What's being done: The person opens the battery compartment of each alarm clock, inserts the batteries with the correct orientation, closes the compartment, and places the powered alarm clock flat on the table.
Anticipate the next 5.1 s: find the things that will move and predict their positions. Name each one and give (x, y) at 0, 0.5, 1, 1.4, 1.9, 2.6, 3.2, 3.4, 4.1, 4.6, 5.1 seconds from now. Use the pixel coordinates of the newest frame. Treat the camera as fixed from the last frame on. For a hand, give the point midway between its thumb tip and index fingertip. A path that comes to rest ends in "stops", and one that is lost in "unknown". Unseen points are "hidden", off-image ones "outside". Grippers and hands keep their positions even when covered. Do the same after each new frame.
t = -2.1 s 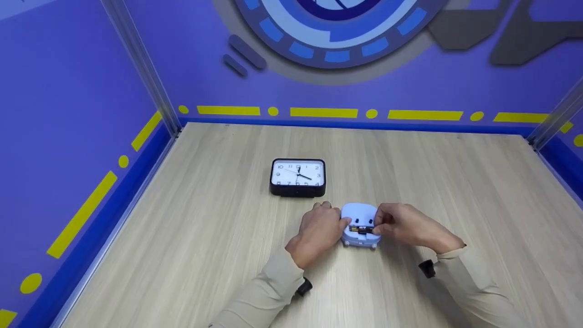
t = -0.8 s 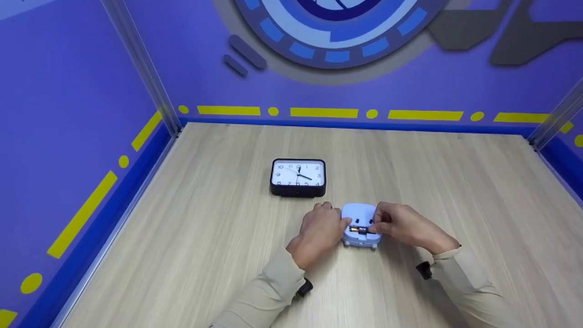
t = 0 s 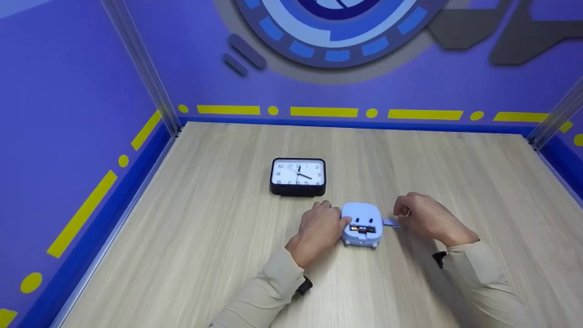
light blue battery cover: (392, 222) (390, 220) (390, 217) (390, 216) (388, 215) (391, 210) (378, 214) (369, 220) (357, 226) stops
right hand: (402, 220) (399, 224) (400, 221) (401, 220) (401, 220) (402, 216) (389, 221) (382, 227) (369, 234) stops

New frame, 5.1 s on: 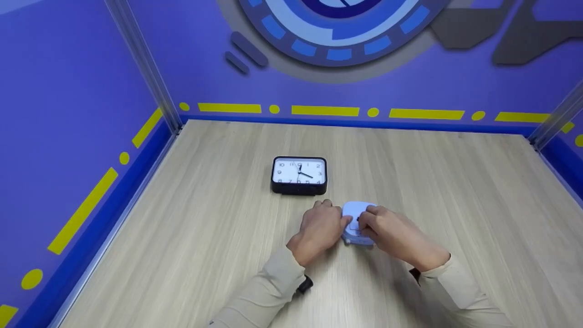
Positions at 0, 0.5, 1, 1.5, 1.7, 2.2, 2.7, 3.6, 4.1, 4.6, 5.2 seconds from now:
light blue battery cover: (356, 227) (361, 228) (360, 229) (360, 230) (361, 230) (363, 230) (363, 230) (368, 227) (371, 228) (369, 229) hidden
left hand: (346, 222) (347, 222) (347, 221) (347, 221) (347, 222) (346, 222) (346, 223) (349, 223) (353, 224) (355, 218) (356, 212)
right hand: (367, 233) (371, 224) (370, 222) (370, 223) (370, 223) (377, 220) (378, 220) (380, 219) (380, 219) (372, 219) (375, 217)

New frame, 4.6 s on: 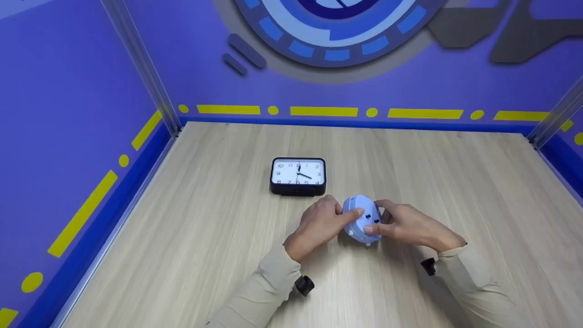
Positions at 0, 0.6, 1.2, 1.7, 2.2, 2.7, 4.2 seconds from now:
left hand: (354, 219) (355, 212) (361, 214) (359, 216) (360, 225) (361, 228) (352, 226)
right hand: (371, 219) (374, 217) (370, 213) (373, 214) (378, 215) (380, 213) (387, 223)

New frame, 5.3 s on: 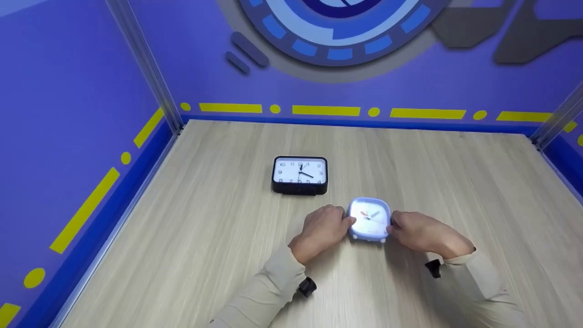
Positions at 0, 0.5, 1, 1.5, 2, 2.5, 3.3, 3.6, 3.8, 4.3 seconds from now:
light blue alarm clock: (369, 220) (368, 219) (369, 218) (371, 209) (376, 198) (379, 190) (380, 178) stops
left hand: (350, 226) (347, 224) (346, 224) (351, 216) (355, 206) (359, 196) (361, 186) stops
right hand: (393, 233) (393, 230) (393, 227) (396, 218) (400, 207) (401, 199) (404, 184) stops

